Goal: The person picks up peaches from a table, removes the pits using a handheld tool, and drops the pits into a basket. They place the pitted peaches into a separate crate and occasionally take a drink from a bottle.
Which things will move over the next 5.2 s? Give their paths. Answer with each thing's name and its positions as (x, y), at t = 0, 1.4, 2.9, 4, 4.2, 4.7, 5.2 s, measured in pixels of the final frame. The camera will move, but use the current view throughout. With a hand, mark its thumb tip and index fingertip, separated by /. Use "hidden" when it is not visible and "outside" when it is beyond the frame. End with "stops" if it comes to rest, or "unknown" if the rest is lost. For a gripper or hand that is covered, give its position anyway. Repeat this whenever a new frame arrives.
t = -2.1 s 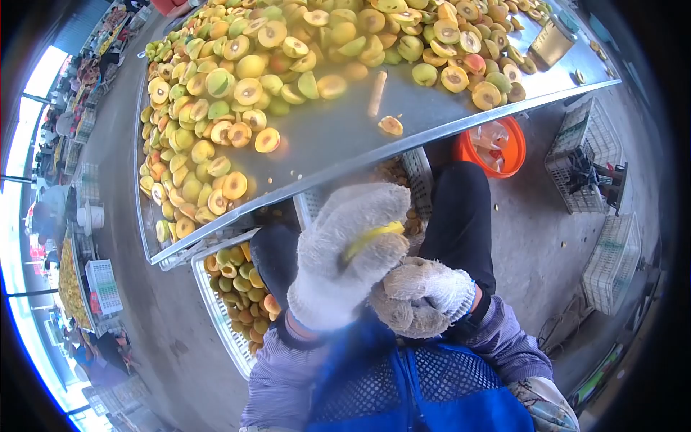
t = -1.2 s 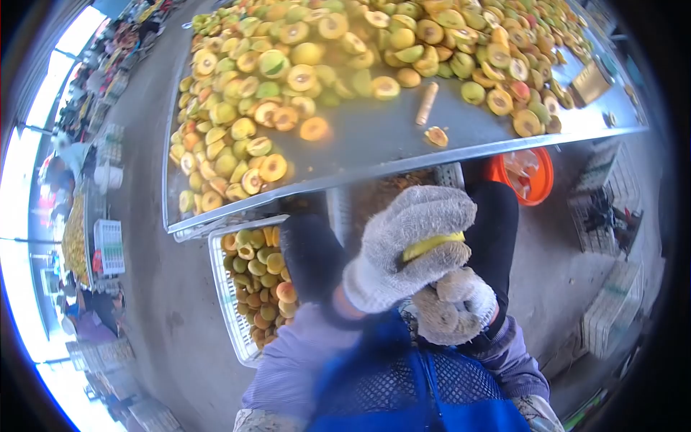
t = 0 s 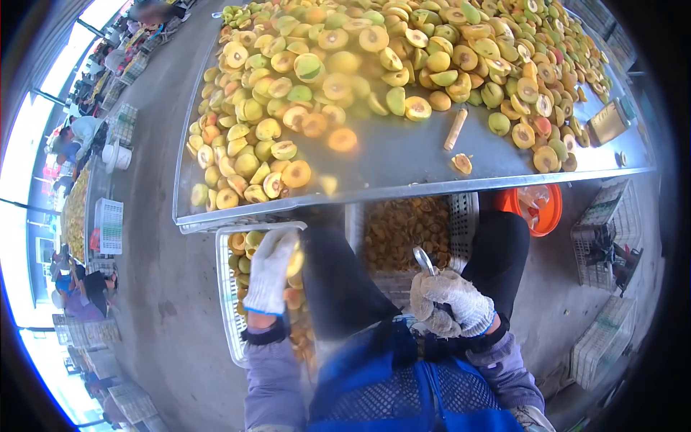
metal loop pitting tool: (425, 265) (508, 157) (514, 150) (484, 210) (465, 231) (428, 269) (422, 276)
yellow peach half: hidden hidden (406, 144) (447, 222) (414, 227) (406, 246) (402, 259)
left hand: (294, 242)/(290, 229) (475, 166)/(472, 148) (443, 171)/(433, 146) (439, 211)/(443, 197) (394, 210)/(418, 196) (375, 241)/(400, 204) (369, 237)/(407, 220)
right hand: (425, 289)/(419, 307) (506, 148)/(500, 149) (504, 153)/(503, 150) (467, 229)/(465, 216) (450, 256)/(447, 241) (415, 285)/(433, 266) (416, 291)/(435, 267)

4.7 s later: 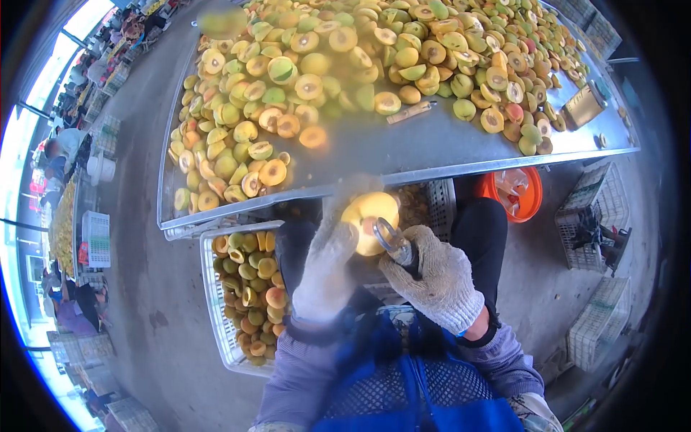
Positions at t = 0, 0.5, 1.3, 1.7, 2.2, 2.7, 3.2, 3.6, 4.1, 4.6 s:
metal loop pitting tool: (397, 247) (393, 256) (398, 272) (401, 268) (408, 257) (417, 257) (418, 255) (420, 253) (422, 262) (419, 266)
yellow peach half: (370, 222) (370, 238) (381, 251) (386, 233) (395, 232) (407, 230) (410, 232) (411, 229) (414, 225) (424, 239)
left hand: (337, 217)/(363, 185) (333, 216)/(374, 203) (399, 214)/(402, 215) (381, 224)/(380, 201) (400, 211)/(393, 195) (412, 213)/(413, 204) (419, 220)/(417, 204) (425, 218)/(418, 197) (421, 225)/(414, 199) (416, 212)/(427, 213)
right hand: (385, 264)/(402, 245) (388, 271)/(406, 247) (387, 289)/(396, 266) (388, 286)/(397, 272) (392, 281)/(392, 274) (396, 278)/(400, 282) (400, 282)/(398, 290) (409, 279)/(401, 289) (412, 289)/(396, 299) (412, 302)/(405, 310)

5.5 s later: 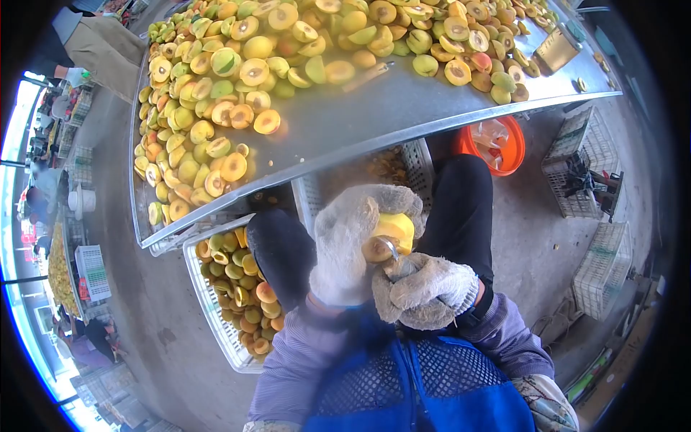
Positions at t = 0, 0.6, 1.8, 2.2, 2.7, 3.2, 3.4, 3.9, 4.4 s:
metal loop pitting tool: (390, 257) (410, 211) (405, 195) (411, 178) (434, 130) (406, 187) (384, 211) (378, 232) (396, 234)
yellow peach half: (391, 234) (340, 216) hidden hidden hidden hidden hidden hidden hidden
yellow peach half: (339, 71) (339, 71) (339, 71) (362, 85) (408, 117) (340, 162) (345, 175) (362, 205) hidden
left hand: (376, 209)/(398, 197) (308, 177)/(342, 181) (357, 156)/(355, 132) (354, 77)/(350, 53) (400, 147)/(412, 102) (346, 153)/(337, 134) (326, 163)/(335, 144) (327, 185)/(349, 162) (411, 181)/(396, 166)
right hand: (401, 280)/(379, 296) (403, 248)/(399, 261) (404, 212)/(409, 209) (403, 195)/(411, 195) (422, 138)/(412, 137) (389, 211)/(394, 196) (369, 229)/(381, 215) (363, 254)/(377, 235) (386, 269)/(372, 271)

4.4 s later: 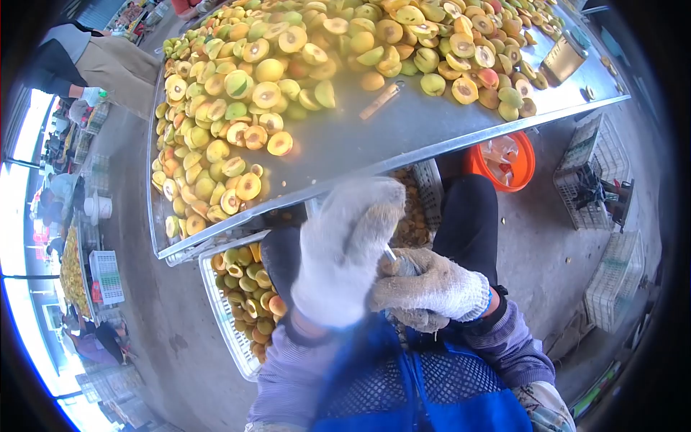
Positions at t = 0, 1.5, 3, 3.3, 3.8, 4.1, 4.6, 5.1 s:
metal loop pitting tool: (393, 260) (463, 121) (470, 130) stops
wooden-handled tool: (380, 102) (380, 102) (426, 136) (425, 133) (409, 133) (393, 132) (376, 135) (376, 135)
left hand: (400, 217)/(391, 199) (370, 155)/(368, 139) (254, 117)/(234, 105) (309, 143)/(296, 119) (324, 209)/(311, 173) stops
right hand: (382, 292)/(369, 293) (458, 123)/(461, 115) (411, 126)/(407, 134) (408, 130)/(406, 138) (408, 132)/(406, 143) (409, 147)/(402, 140) (561, 55)/(565, 59) (575, 30)/(573, 39)

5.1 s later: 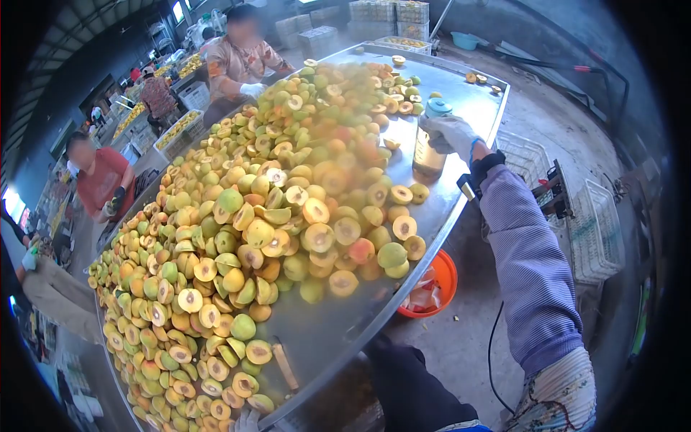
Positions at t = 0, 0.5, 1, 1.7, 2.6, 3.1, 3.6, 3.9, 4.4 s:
clear bottle of tea: (432, 146) (440, 175) (355, 269) (303, 317) hidden hidden hidden hidden (331, 308)
light blue bottle cap: (438, 108) (445, 124) (323, 210) (278, 312) hidden hidden hidden hidden (301, 291)
left hand: (277, 430)/(255, 410) outside/(255, 411) (278, 431)/(254, 412) (246, 419)/(243, 409) (286, 296)/(278, 290) (286, 303)/(281, 300) (292, 305)/(284, 300) (293, 310)/(280, 299) (292, 321)/(277, 296)
right hand: (426, 119)/(429, 129) (454, 131)/(450, 137) (349, 229)/(361, 243) (299, 345)/(305, 352) (314, 326)/(321, 317) (306, 330)/(301, 286) (297, 317)/(288, 287) (304, 305)/(294, 284) (304, 293)/(294, 280)

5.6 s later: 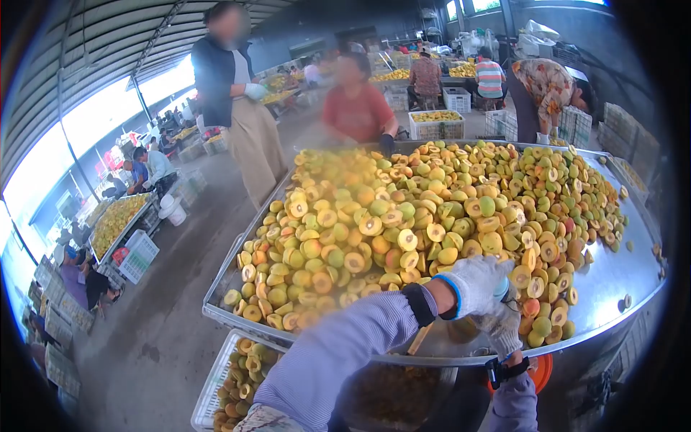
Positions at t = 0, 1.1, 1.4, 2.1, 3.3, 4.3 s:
clear bottle of tea: (471, 322) (480, 308) (480, 306) (474, 308) (470, 323) (393, 420)
light blue bottle cap: (502, 288) (429, 342) (430, 348) (410, 363) (411, 371) hidden
left hand: (495, 301)/(502, 272) (434, 334)/(438, 335) (423, 333)/(440, 343) (405, 353)/(424, 356) (411, 371)/(425, 363) outside/(411, 384)
right hand: (479, 313)/(494, 287) (477, 311)/(503, 280) (496, 302)/(507, 286) (515, 304)/(515, 292) (525, 296)/(512, 279) (536, 334)/(492, 317)

